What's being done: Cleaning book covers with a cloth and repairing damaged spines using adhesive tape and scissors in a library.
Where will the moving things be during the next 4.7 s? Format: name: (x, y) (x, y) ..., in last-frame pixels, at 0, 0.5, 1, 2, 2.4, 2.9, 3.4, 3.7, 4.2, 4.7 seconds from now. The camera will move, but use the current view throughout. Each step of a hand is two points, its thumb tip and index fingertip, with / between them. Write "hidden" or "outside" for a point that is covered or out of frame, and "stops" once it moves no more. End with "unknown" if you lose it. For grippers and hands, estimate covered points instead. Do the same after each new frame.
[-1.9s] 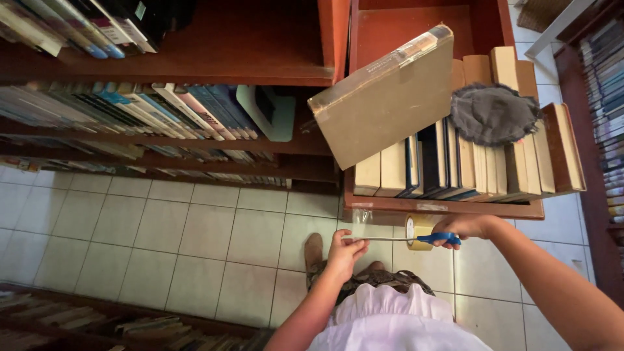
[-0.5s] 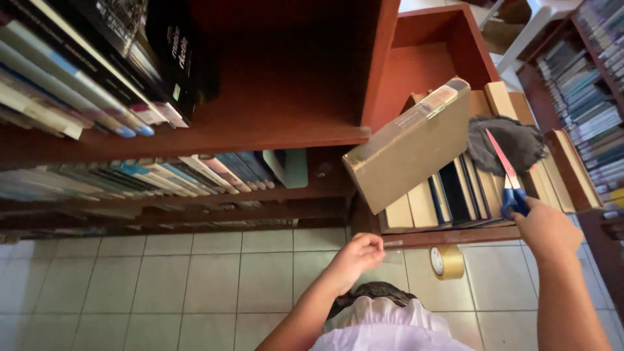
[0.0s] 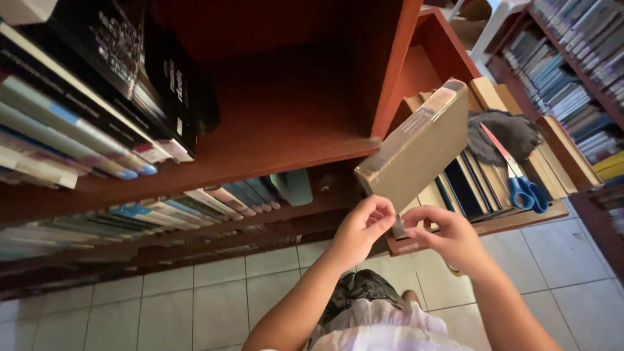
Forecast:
worn grey-brown hardcover book: (416, 144) (414, 147) (448, 161) (444, 160) stops
piece of clear tape: (399, 224) (421, 205) (422, 199) (406, 202) (402, 202) (397, 202) stops
left hand: (396, 219)/(393, 214) (375, 187)/(353, 168) (414, 213)/(400, 190) (412, 190)/(391, 192) (409, 189)/(389, 191) (402, 187)/(387, 189) stops
right hand: (409, 233)/(405, 220) (427, 210)/(430, 206) (442, 199)/(442, 201) (414, 206)/(417, 212) (406, 206)/(410, 210) (398, 213)/(416, 216) (407, 203)/(418, 211) (403, 207)/(417, 212) (394, 212)/(414, 216) (392, 219)/(410, 219)

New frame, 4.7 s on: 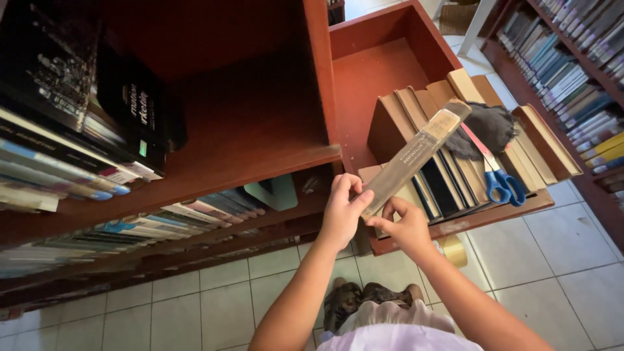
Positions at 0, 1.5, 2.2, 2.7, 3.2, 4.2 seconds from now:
worn grey-brown hardcover book: (415, 159) (409, 155) (405, 156) (394, 156) stops
blue-handled scissors: (491, 164) (491, 164) (491, 164) (491, 164) (491, 164) (528, 206)
piece of clear tape: (371, 209) (365, 206) (370, 208) (360, 205) (351, 199) hidden
left hand: (370, 192)/(357, 194) (364, 188)/(350, 191) (366, 189)/(355, 192) (342, 183)/(339, 185) (338, 219)/(339, 209) (400, 277)/(402, 275)
right hand: (365, 223)/(384, 222) (363, 215)/(379, 220) (373, 202)/(389, 212) (375, 202)/(383, 213) (448, 188)/(436, 183) (547, 235)/(532, 229)

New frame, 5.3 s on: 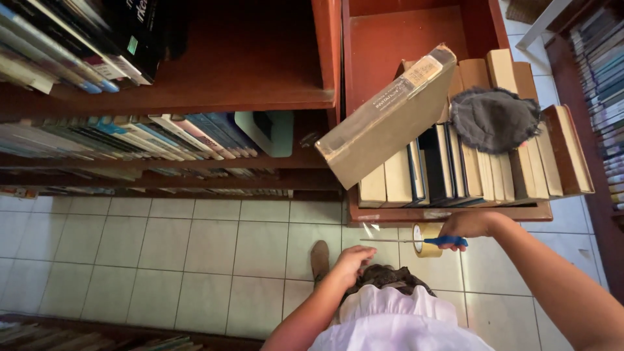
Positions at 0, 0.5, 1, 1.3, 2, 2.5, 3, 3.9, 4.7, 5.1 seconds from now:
worn grey-brown hardcover book: (390, 116) (390, 116) (390, 116) (390, 116) (401, 130) (409, 152) (409, 152) (403, 145) stops
blue-handled scissors: (421, 241) (478, 220) (480, 156) (450, 155) stops
piece of clear tape: (369, 232) (334, 246) (314, 178) (316, 154) (351, 169) (362, 188) (357, 194) (345, 186) (341, 181) (340, 181)
left hand: (375, 250)/(375, 250) (333, 245)/(339, 245) (294, 182)/(314, 181) (296, 148)/(313, 153) (333, 176)/(343, 160) (340, 174)/(349, 183) (345, 179)/(345, 186) (340, 173)/(337, 177) (338, 163)/(338, 172) (335, 164)/(334, 172)
right hand: (441, 249)/(445, 249) (512, 241)/(495, 230) (490, 188)/(494, 185) (395, 174)/(394, 165) (361, 182)/(362, 186) (380, 203)/(378, 215) (368, 205)/(372, 218) (355, 185)/(359, 211) (348, 184)/(353, 191) (350, 184)/(353, 193)

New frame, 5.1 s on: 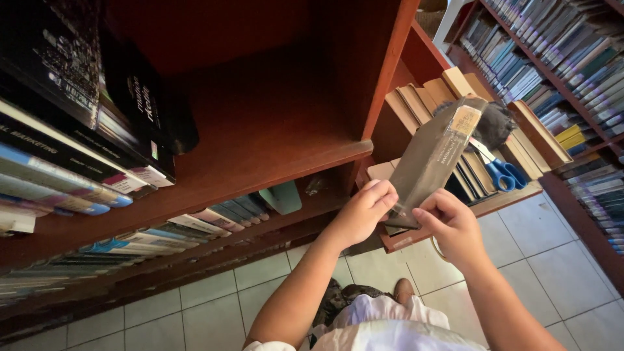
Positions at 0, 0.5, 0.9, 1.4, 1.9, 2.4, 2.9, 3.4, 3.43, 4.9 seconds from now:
worn grey-brown hardcover book: (432, 159) (431, 159) (431, 159) (429, 157) (432, 158) (429, 157) (427, 156) (427, 156) (427, 156) (387, 146)
left hand: (394, 195)/(392, 203) (393, 196)/(390, 204) (404, 208)/(384, 205) (403, 202)/(386, 205) (397, 203)/(384, 202) (395, 217)/(395, 198) (418, 231)/(392, 204) (407, 219)/(390, 203) (407, 220)/(388, 203) (377, 200)/(349, 180)
right hand: (414, 210)/(419, 217) (411, 211)/(423, 218) (409, 212)/(431, 211) (405, 207)/(431, 209) (413, 202)/(433, 210) (408, 199)/(426, 206) (396, 200)/(420, 202) (393, 204)/(417, 202) (394, 204)/(417, 202) (434, 216)/(438, 210)

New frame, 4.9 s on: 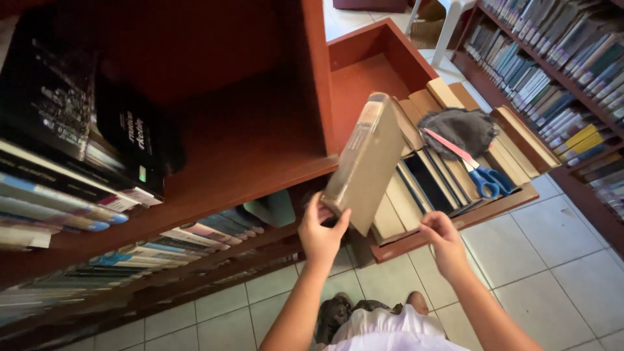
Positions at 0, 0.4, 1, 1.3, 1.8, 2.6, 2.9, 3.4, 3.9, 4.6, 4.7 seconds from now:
worn grey-brown hardcover book: (366, 161) (363, 162) (356, 172) (357, 173) (355, 173) (360, 174) stops
blue-handled scissors: (470, 164) (470, 164) (470, 164) (470, 164) (470, 164) (470, 164) (470, 164) (470, 164) (470, 166) (505, 227) (506, 239)
left hand: (354, 213)/(326, 195) (347, 210)/(318, 195) (329, 220)/(298, 199) (331, 219)/(299, 202) (331, 218)/(300, 201) (317, 232)/(295, 223) (334, 259)/(343, 255) (345, 280)/(352, 291) (395, 272)/(384, 264) (397, 263)/(393, 264) (397, 264)/(395, 268)
right hand: (418, 226)/(421, 221) (452, 218)/(452, 213) (426, 207)/(420, 199) (397, 199)/(385, 184) (375, 182)/(354, 172) (390, 192)/(375, 180) (380, 184)/(362, 178) (449, 178)/(446, 175) (487, 195)/(497, 187) (535, 239)/(527, 237) (539, 249)/(530, 245)

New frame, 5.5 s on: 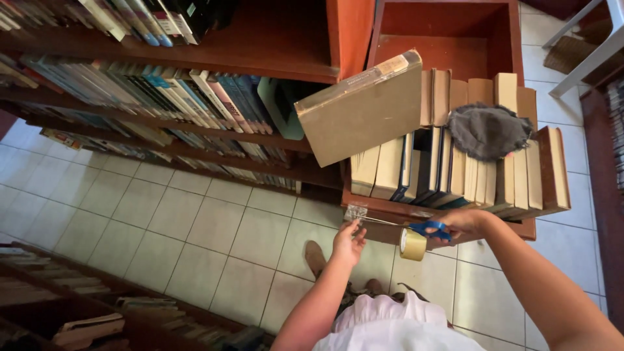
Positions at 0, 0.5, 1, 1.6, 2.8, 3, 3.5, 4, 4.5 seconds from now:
blue-handled scissors: (406, 226) (399, 224) (397, 225) (427, 224) (451, 137) stops
piece of clear tape: (355, 216) (354, 215) (354, 215) (340, 259) (354, 167) (347, 147) (322, 130) (336, 87) (335, 88)
left hand: (358, 219)/(352, 223) (358, 220)/(353, 224) (358, 219)/(353, 224) (340, 256)/(341, 254) (345, 186)/(357, 166) (333, 172)/(339, 144) (304, 142)/(298, 115) (331, 94)/(319, 98) (327, 101)/(322, 94)
right hand: (422, 233)/(428, 239) (416, 233)/(420, 235) (415, 233)/(420, 235) (455, 234)/(442, 224) (358, 169)/(358, 163) (363, 148)/(361, 147) (351, 134)/(351, 134) (346, 89)/(349, 85) (343, 86)/(347, 86)

